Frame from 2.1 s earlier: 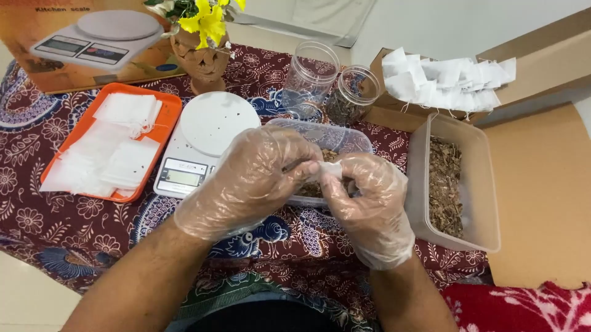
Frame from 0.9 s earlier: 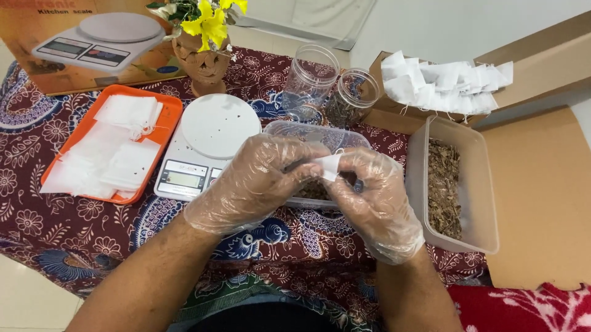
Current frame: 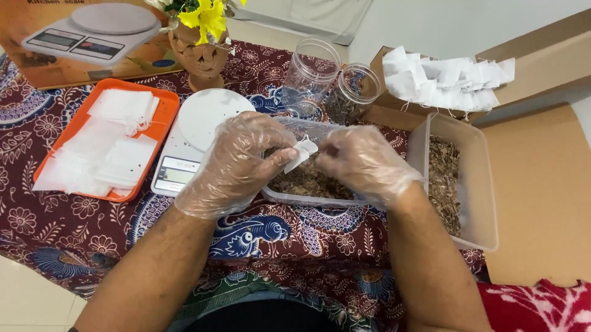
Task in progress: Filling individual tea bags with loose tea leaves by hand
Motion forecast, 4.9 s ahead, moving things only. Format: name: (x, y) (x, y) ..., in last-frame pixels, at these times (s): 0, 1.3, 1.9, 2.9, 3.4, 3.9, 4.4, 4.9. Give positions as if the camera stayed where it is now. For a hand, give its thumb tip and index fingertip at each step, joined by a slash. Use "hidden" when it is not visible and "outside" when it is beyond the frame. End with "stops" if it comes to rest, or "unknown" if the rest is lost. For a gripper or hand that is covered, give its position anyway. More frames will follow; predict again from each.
left hand: (300, 151)/(299, 146) (305, 141)/(295, 142) (302, 142)/(292, 137) (297, 142)/(290, 142) (299, 144)/(290, 143) (294, 145)/(288, 148) (291, 142)/(288, 146) (294, 134)/(284, 149)
right hand: (318, 156)/(322, 165) (294, 180)/(302, 172) (313, 157)/(315, 152) (302, 139)/(302, 131) (317, 130)/(313, 126) (295, 185)/(309, 184) (300, 189)/(309, 184) (318, 159)/(314, 156)

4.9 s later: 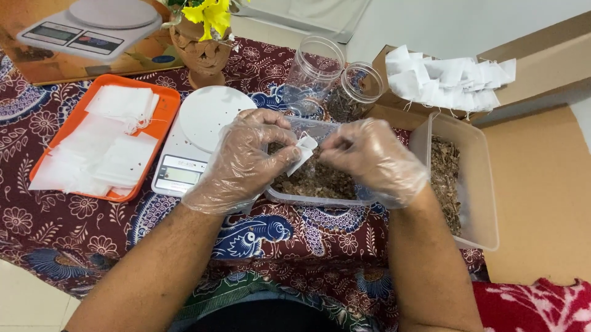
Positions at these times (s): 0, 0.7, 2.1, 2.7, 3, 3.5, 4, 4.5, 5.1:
left hand: (301, 134)/(290, 149) (301, 146)/(294, 146) (309, 145)/(302, 138) (298, 141)/(293, 142) (300, 142)/(295, 144) (300, 145)/(296, 144) (302, 143)/(296, 145) (299, 144)/(295, 144) (297, 142)/(297, 137)
right hand: (325, 159)/(321, 157) (303, 136)/(304, 131) (300, 143)/(298, 147) (315, 152)/(304, 147) (294, 186)/(299, 168) (317, 155)/(314, 152) (307, 133)/(305, 128) (319, 132)/(315, 129) (302, 150)/(296, 151)

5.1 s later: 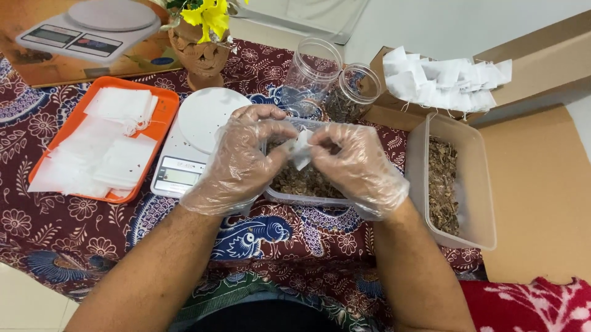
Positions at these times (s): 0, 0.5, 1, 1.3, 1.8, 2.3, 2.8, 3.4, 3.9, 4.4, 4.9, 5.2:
white drawstring tea bag: (300, 149) (303, 154) (304, 151) (299, 151) (259, 115) (236, 122) (216, 128) stops
white drawstring tea bag: hidden hidden hidden hidden hidden hidden hidden (133, 161) (134, 161) (135, 161) (129, 127) (209, 123)
left hand: (295, 143)/(295, 137) (303, 141)/(292, 148) (303, 142)/(296, 141) (302, 144)/(294, 143) (261, 107)/(250, 116) (239, 136)/(218, 140) (145, 112)/(134, 103) (126, 157)/(120, 143) (117, 159)/(127, 142) (107, 154)/(129, 155) (120, 113)/(114, 116) (198, 108)/(195, 105)
right hand: (301, 150)/(295, 151) (317, 146)/(303, 144) (305, 148)/(302, 147) (303, 150)/(301, 153) (321, 166)/(314, 164) (313, 177)/(312, 167) (313, 180)/(312, 168) (311, 180)/(310, 169) (309, 181)/(309, 170) (308, 181)/(308, 172) (310, 180)/(309, 170) (311, 174)/(315, 155)

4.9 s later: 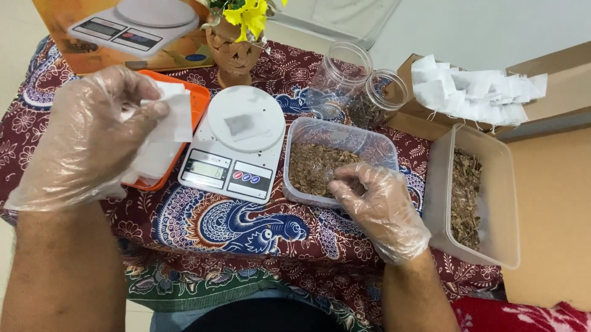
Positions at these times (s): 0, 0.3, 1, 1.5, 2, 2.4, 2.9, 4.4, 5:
white drawstring tea bag: (168, 118) (243, 119) (362, 148) (352, 147) (346, 146) (344, 145) (340, 146) (336, 141) (337, 142)
left hand: (162, 104)/(156, 107) (235, 104)/(232, 101) (377, 174)/(374, 164) (355, 159)/(357, 159) (354, 159)/(349, 158) (355, 161)/(351, 159) (352, 157)/(345, 161) (337, 154)/(330, 173) (340, 153)/(338, 169)
right hand: (334, 182)/(333, 172) (338, 175)/(341, 157) (365, 152)/(363, 165) (348, 156)/(352, 150) (348, 157)/(350, 151) (347, 159)/(346, 153) (344, 156)/(343, 151) (342, 158)/(341, 160) (343, 160)/(340, 158)

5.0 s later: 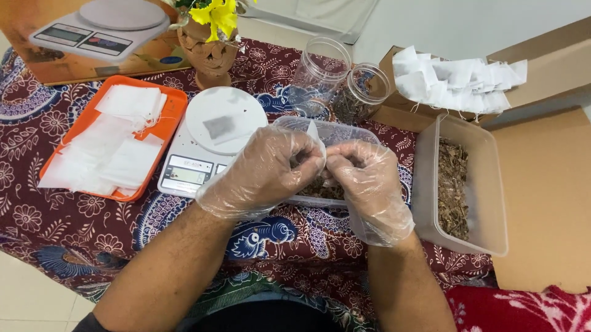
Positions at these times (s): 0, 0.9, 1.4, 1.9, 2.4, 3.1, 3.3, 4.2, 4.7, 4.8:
white drawstring tea bag: (316, 141) (320, 154) (318, 155) (318, 156) (330, 155) (325, 159) (326, 163) (333, 159) stops
left hand: (318, 153)/(316, 170) (307, 145)/(300, 167) (312, 144)/(306, 168) (313, 147)/(304, 169) (331, 151)/(327, 156) (324, 149)/(323, 155) (328, 150)/(329, 152) (333, 155)/(339, 135) (330, 155)/(334, 152) (327, 151)/(333, 150)
right hand: (324, 158)/(321, 157) (331, 160)/(322, 159) (329, 147)/(324, 154) (320, 156)/(324, 167) (334, 153)/(334, 159) (311, 179)/(308, 165) (314, 175)/(312, 168) (318, 162)/(322, 160) (325, 157)/(327, 155) (327, 161)/(327, 158)

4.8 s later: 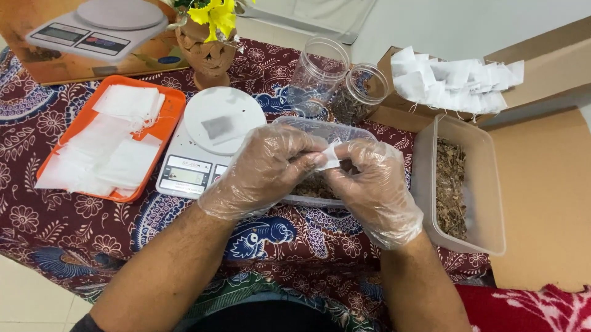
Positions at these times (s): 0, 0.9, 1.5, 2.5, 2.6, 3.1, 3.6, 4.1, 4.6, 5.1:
white drawstring tea bag: (329, 157) (318, 142) (320, 143) (315, 150) stops
left hand: (325, 151)/(331, 150) (310, 137)/(305, 146) (310, 140)/(306, 146) (309, 145)/(307, 146) (308, 145)/(307, 147) (310, 141)/(307, 146) stops
right hand: (325, 161)/(325, 158) (324, 167)/(334, 165) (323, 170)/(334, 168) (321, 128)/(323, 125) (319, 130)/(323, 126) (322, 123)/(325, 122) (313, 171)/(321, 165) (316, 176)/(322, 170) (336, 133)/(334, 136) (320, 125)/(323, 123)

